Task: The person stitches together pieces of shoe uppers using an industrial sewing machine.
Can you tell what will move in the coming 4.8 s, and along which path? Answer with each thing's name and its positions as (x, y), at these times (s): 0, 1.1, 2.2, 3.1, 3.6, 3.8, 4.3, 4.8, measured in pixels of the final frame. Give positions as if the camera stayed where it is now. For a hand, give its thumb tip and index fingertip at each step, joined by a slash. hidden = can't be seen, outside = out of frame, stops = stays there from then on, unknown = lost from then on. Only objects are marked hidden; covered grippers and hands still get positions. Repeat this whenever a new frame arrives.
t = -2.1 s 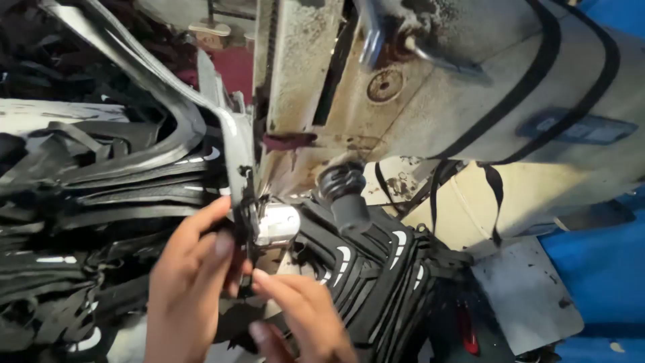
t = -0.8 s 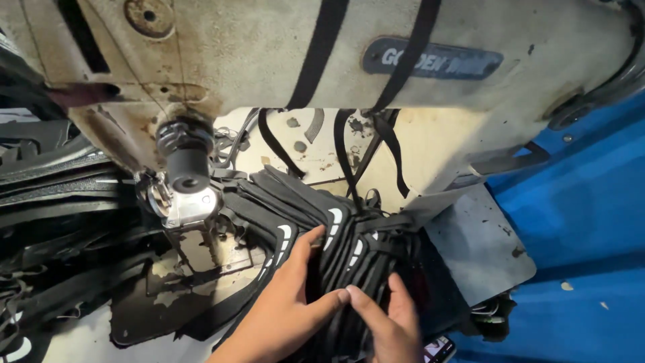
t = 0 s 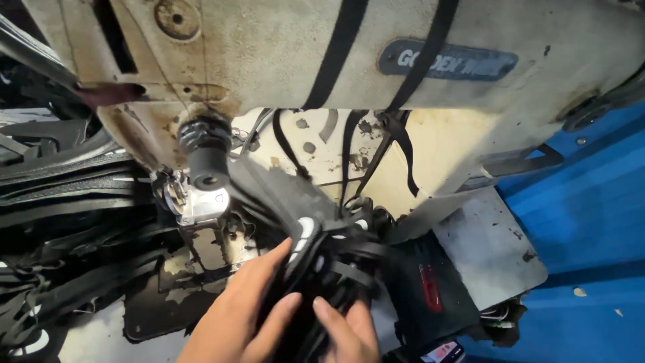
stack of black shoe upper pieces: (312, 257) (229, 252) stops
black V-shaped shoe upper piece: hidden (194, 285) (184, 281) (161, 224) (166, 218) (169, 212) (158, 203) (166, 208)
left hand: (292, 302)/(284, 244) (194, 274)/(163, 236) (198, 316)/(192, 266) (168, 241)/(181, 230) (181, 239)/(170, 239) (175, 240)/(170, 227) (167, 220)/(178, 217) (169, 228)/(169, 225)
right hand: (329, 303)/(333, 270) (220, 291)/(225, 244) (199, 270)/(187, 228) (209, 270)/(194, 226) (217, 271)/(192, 218) (258, 276)/(251, 248) (448, 199)/(478, 186) (448, 180)/(476, 169)

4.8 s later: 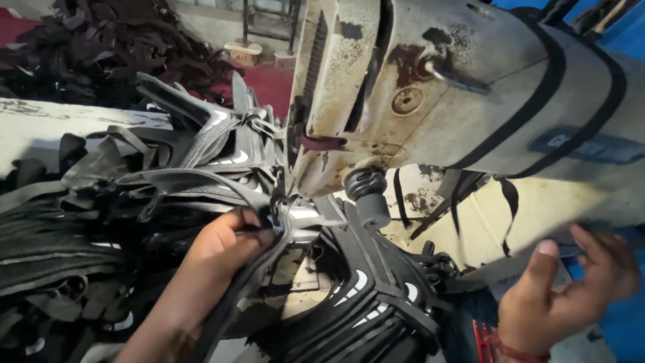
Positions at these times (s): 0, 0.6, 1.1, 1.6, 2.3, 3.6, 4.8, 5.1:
black V-shaped shoe upper piece: (267, 217) (277, 222) (275, 209) (267, 178) (263, 151) stops
black V-shaped shoe upper piece: hidden hidden hidden hidden (366, 288) (287, 319) (273, 233) (276, 229)
left hand: (267, 235)/(263, 231) (280, 243)/(276, 229) (282, 306)/(266, 261) (277, 264)/(270, 229) (346, 345)/(342, 315) (283, 266)/(265, 224) (282, 255)/(288, 237) (281, 251)/(269, 245)
right hand: (545, 238)/(575, 232) (307, 294)/(311, 251) (299, 279)/(293, 239) (302, 274)/(295, 239) (377, 285)/(387, 252) (300, 279)/(297, 239) (316, 272)/(306, 234) (323, 285)/(307, 232)

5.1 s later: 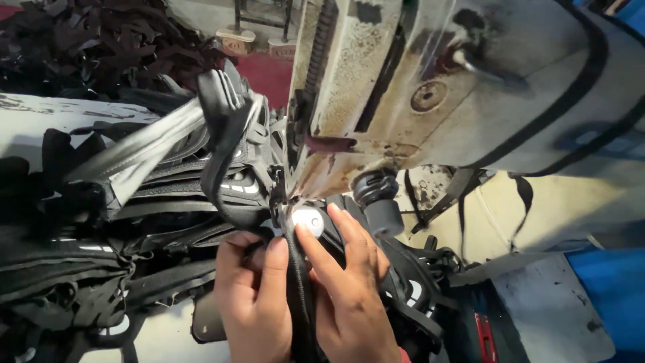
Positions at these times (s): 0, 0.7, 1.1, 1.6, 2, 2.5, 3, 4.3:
black V-shaped shoe upper piece: (270, 224) (274, 227) (273, 223) (270, 225) (270, 200) (260, 158) (276, 126) (276, 126)
black V-shaped shoe upper piece: hidden hidden hidden hidden hidden hidden (330, 325) (294, 319)
left hand: (276, 247)/(263, 241) (270, 239)/(275, 226) (265, 234)/(265, 228) (265, 258)/(260, 240) (280, 341)/(261, 298) (273, 240)/(264, 207) (330, 324)/(327, 288) (286, 258)/(274, 219)
right hand: (319, 281)/(303, 228) (538, 263)/(582, 255) (536, 271)/(537, 264) (287, 283)/(288, 238) (297, 285)/(292, 242) (298, 274)/(294, 234) (329, 326)/(328, 295) (304, 276)/(300, 242)

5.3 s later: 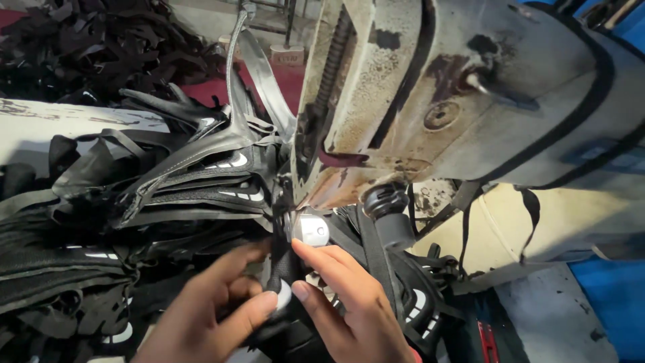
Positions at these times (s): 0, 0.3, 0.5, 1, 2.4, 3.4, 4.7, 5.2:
black V-shaped shoe upper piece: (282, 292) (280, 246) (274, 234) (277, 230) (276, 233) (258, 170) (264, 145) (264, 145)
left hand: (273, 311)/(271, 251) (266, 244)/(271, 209) (266, 245)/(276, 229) (281, 250)/(264, 243) (274, 251)/(264, 242) (268, 262)/(263, 225) (279, 274)/(271, 234) (275, 265)/(267, 224)
right hand: (299, 290)/(296, 243) (300, 288)/(295, 246) (306, 282)/(299, 241) (317, 288)/(312, 239) (291, 290)/(300, 237) (357, 272)/(370, 240) (297, 286)/(298, 251) (296, 281)/(293, 243)

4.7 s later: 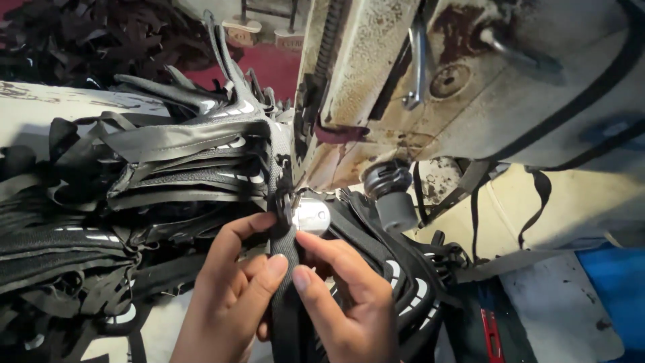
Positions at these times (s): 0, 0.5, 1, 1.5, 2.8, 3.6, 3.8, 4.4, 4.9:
black V-shaped shoe upper piece: (286, 318) (288, 328) (284, 325) (280, 252) (275, 208) (271, 213) (278, 217) (276, 219) (275, 222)
left hand: (281, 263)/(273, 222) (277, 253)/(270, 212) (271, 308)/(266, 271) (271, 257)/(276, 215) (264, 224)/(272, 214) (265, 225)/(268, 220) (279, 236)/(280, 230) (265, 222)/(270, 215) (267, 237)/(267, 227)

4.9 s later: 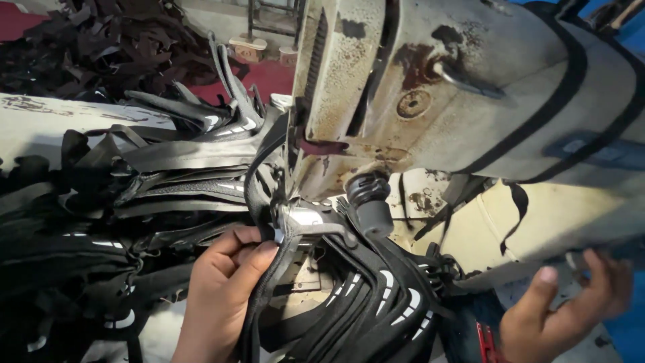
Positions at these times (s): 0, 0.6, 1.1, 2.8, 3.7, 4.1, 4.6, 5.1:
black V-shaped shoe upper piece: (276, 234) (277, 223) (279, 196) (286, 140) stops
black V-shaped shoe upper piece: hidden hidden hidden hidden (375, 354) (282, 320) (292, 302) (293, 298)
left hand: (268, 248)/(268, 238) (278, 244)/(271, 237) (285, 324)/(271, 286) unknown
right hand: (550, 267)/(591, 256) (297, 285)/(303, 238) (297, 282)/(294, 240) (418, 301)/(423, 265) (401, 261)/(407, 239) (305, 349)/(324, 308) (311, 300)/(312, 258) (306, 282)/(302, 247)

